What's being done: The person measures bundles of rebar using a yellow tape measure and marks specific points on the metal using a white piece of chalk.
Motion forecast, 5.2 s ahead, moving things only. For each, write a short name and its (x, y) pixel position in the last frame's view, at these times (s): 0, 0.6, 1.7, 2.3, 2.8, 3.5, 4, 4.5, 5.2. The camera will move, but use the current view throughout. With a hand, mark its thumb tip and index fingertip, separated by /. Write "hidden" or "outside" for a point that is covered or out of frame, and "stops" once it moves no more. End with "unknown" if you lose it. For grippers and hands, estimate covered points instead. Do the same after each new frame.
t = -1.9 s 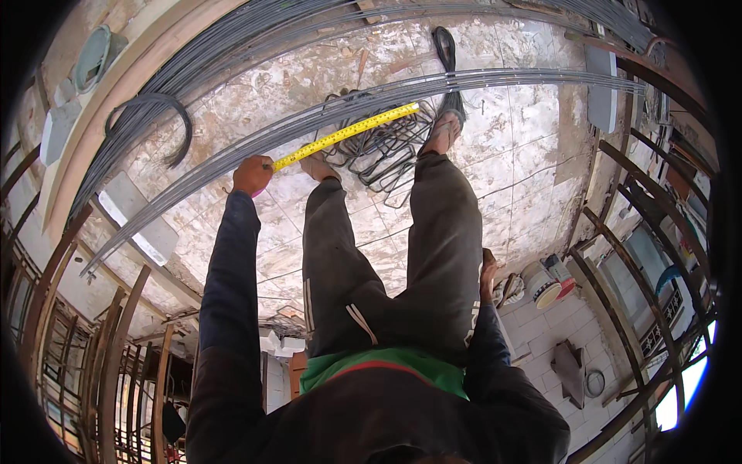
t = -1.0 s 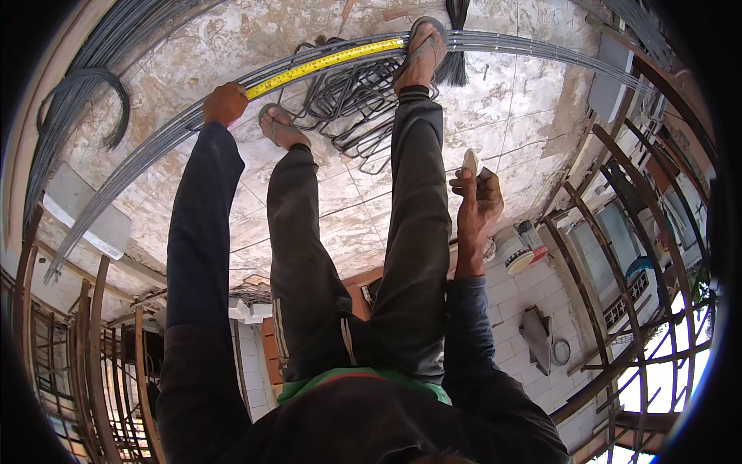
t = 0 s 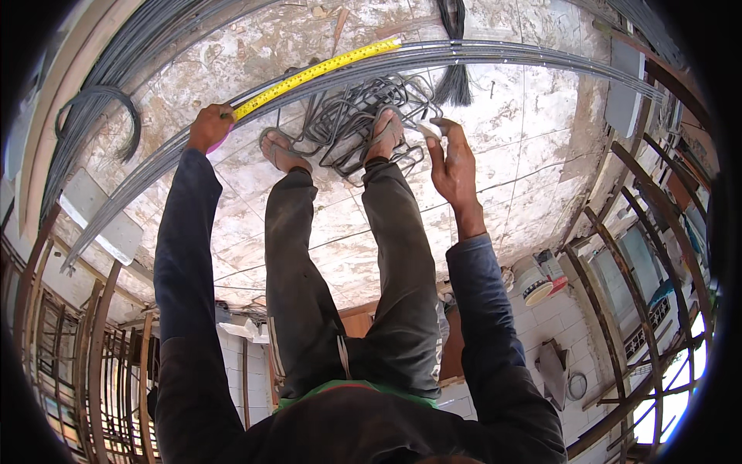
pink tape measure with yellow blade: (232, 117) (258, 115) (275, 69) (239, 76) (235, 118) (250, 115) (256, 106) (281, 87) (285, 84)
white piece of chalk: (429, 131) hidden hidden hidden hidden hidden (422, 87) (454, 84) (426, 39)
left hand: (230, 117)/(229, 116) (272, 88)/(274, 96) (301, 53)/(295, 60) (270, 56)/(265, 63) (255, 104)/(252, 105) (267, 97)/(262, 99) (274, 85)/(268, 86) (281, 84)/(279, 82) (282, 85)/(282, 81)
right hand: (429, 138)/(437, 126) (398, 91)/(393, 87) (391, 79)/(393, 81) (390, 83)/(389, 82) (396, 83)/(391, 79) (414, 99)/(414, 96) (422, 96)/(427, 91) (457, 92)/(463, 88) (430, 43)/(437, 34)

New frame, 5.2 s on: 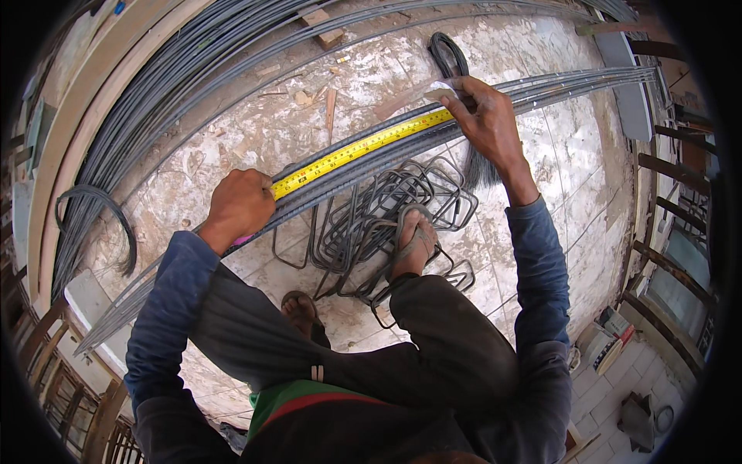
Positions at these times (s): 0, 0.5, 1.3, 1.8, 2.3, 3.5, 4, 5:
pink tape measure with yellow blade: (272, 193) (276, 191) (280, 191) (264, 243) (271, 240) (273, 237) (229, 238) (195, 258)
white piece of chalk: (441, 94) (407, 119) (404, 131) (404, 131) (412, 142) (419, 182) (506, 140) (379, 128)
left hand: (267, 194)/(269, 189) (268, 193)/(270, 190) (269, 195)/(268, 192) (306, 245)/(308, 238) (314, 241)/(312, 236) (315, 241)/(312, 234) (221, 238)/(223, 237) (204, 234)/(202, 235)
right hand: (448, 98)/(451, 84) (412, 123)/(409, 105) (410, 138)/(402, 122) (410, 139)/(403, 119) (418, 148)/(417, 129) (421, 186)/(422, 170) (508, 147)/(524, 132) (385, 131)/(387, 110)

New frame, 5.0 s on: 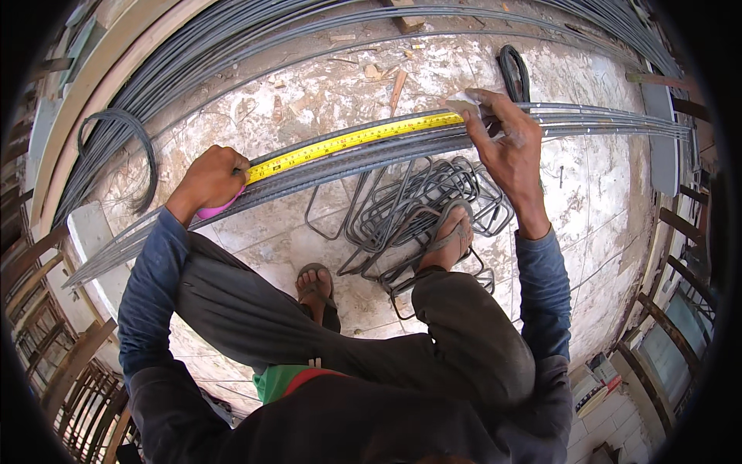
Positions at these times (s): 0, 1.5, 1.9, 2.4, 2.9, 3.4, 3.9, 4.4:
pink tape measure with yellow blade: (227, 200) (266, 214) (291, 226) (305, 229) (252, 216) (260, 225) (280, 224) (282, 234)
white piece of chalk: (463, 108) (387, 127) (392, 134) (389, 147) (403, 147) (395, 143) (402, 149) (394, 158)
left hand: (244, 176)/(241, 177) (249, 214)/(253, 210) (273, 225)/(276, 222) (280, 226)/(288, 221) (290, 234)/(293, 228) (301, 232)/(299, 226) (319, 225)/(315, 221) (321, 236)/(317, 234)
right hand: (468, 112)/(473, 94) (393, 127)/(396, 119) (398, 138)/(396, 125) (395, 151)/(397, 141) (409, 151)/(412, 135) (399, 148)/(406, 138) (405, 155)/(409, 140) (401, 167)/(399, 149)

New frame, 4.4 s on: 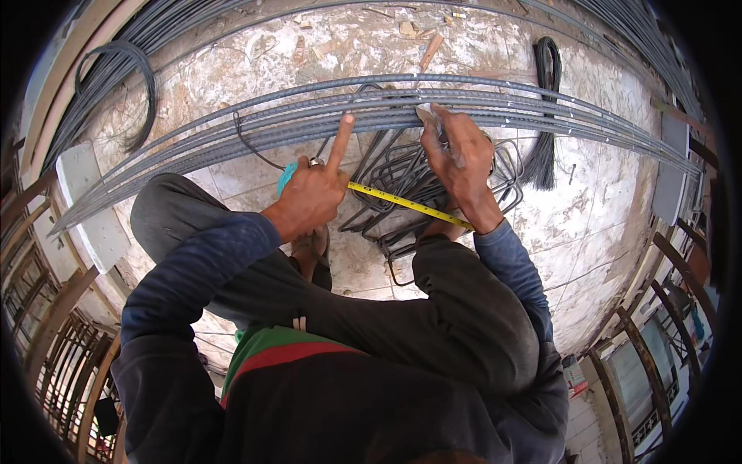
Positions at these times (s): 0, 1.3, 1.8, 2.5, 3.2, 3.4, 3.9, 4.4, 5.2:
pink tape measure with yellow blade: (288, 180) (286, 171) (282, 186) (179, 146) (214, 193) (210, 203) (175, 171) (160, 148) (174, 157)
white piece of chalk: (427, 116) (433, 153) (629, 423) (336, 303) (341, 197) (296, 181) (249, 154) (251, 164) (458, 56)
left hand: (330, 187)/(326, 185) (324, 181)/(322, 180) (306, 167)/(306, 166) (142, 128)/(154, 116) (236, 163)/(241, 170) (233, 180)/(235, 186) (183, 197)/(191, 155) (165, 172)/(178, 141) (176, 178)/(196, 151)
right hand: (430, 127)/(434, 108) (436, 168)/(443, 159) (631, 410)/(642, 407) (338, 310)/(336, 297) (347, 203)/(350, 196) (320, 177)/(314, 169) (269, 161)/(260, 147) (270, 170)/(257, 157) (453, 68)/(468, 60)

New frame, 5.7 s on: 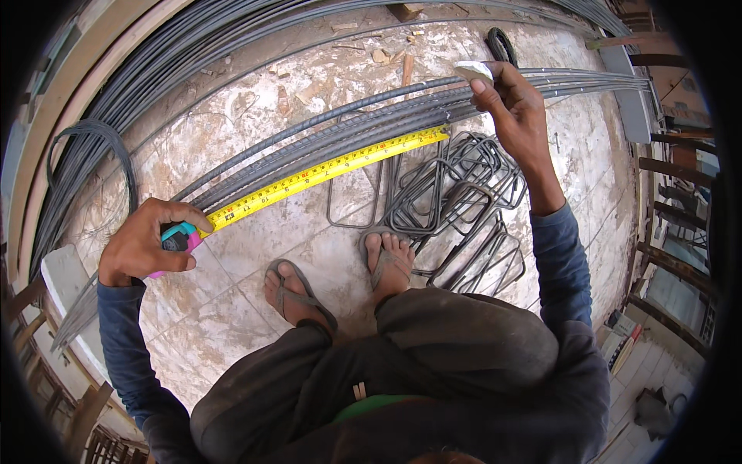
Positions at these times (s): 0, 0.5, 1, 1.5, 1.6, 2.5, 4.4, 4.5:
pink tape measure with yellow blade: (179, 240) (186, 250) (184, 253) (184, 252) (184, 252) (191, 251) (291, 238) (293, 233)
white piece of chalk: (473, 72) (426, 94) (425, 96) (364, 136) (356, 138) (334, 106) (349, 138) (349, 143)
left hand: (187, 269)/(204, 233) (194, 275)/(215, 244) (195, 273)/(217, 245) (200, 269)/(222, 240) (201, 269)/(221, 240) (204, 270)/(223, 241) (279, 277)/(283, 180) (280, 275)/(282, 178)
right hand: (474, 81)/(475, 74) (429, 101)/(431, 83) (426, 95)/(427, 72) (364, 138)/(361, 120) (356, 141)/(353, 122) (336, 105)/(333, 89) (358, 149)/(349, 132) (359, 155)/(351, 140)

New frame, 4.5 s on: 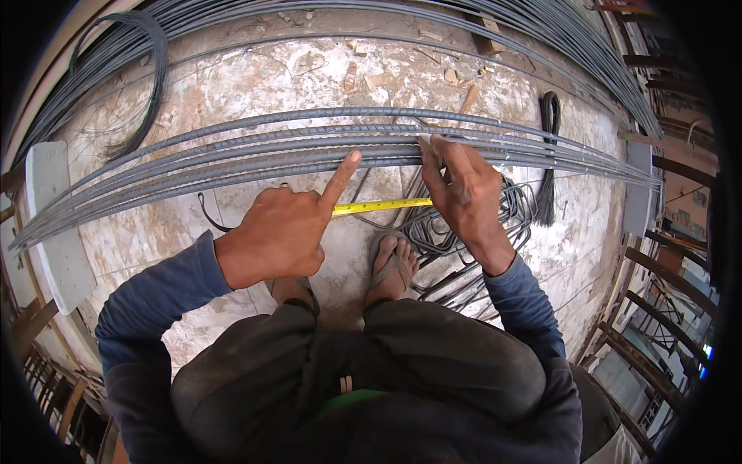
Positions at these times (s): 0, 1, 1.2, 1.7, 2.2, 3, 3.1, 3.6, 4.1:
pink tape measure with yellow blade: (336, 210) (338, 195) (290, 246) (210, 189) (203, 158) (190, 148) stops
white piece of chalk: (428, 146) (429, 217) (445, 235) hidden hidden (337, 86) (326, 85) (316, 88) (309, 97)
left hand: (304, 248)/(347, 152) (305, 233)/(348, 146) (287, 252)/(329, 187) (217, 214)/(245, 167) (210, 178)/(236, 138) (216, 155)/(244, 131) stops
right hand: (430, 160)/(433, 144) (434, 224)/(439, 205) (453, 246)/(460, 231) (413, 251)/(408, 235) (414, 238)/(406, 212) (336, 87)/(334, 68) (324, 86)/(325, 69) (316, 96)/(311, 83) (310, 102)/(301, 87)

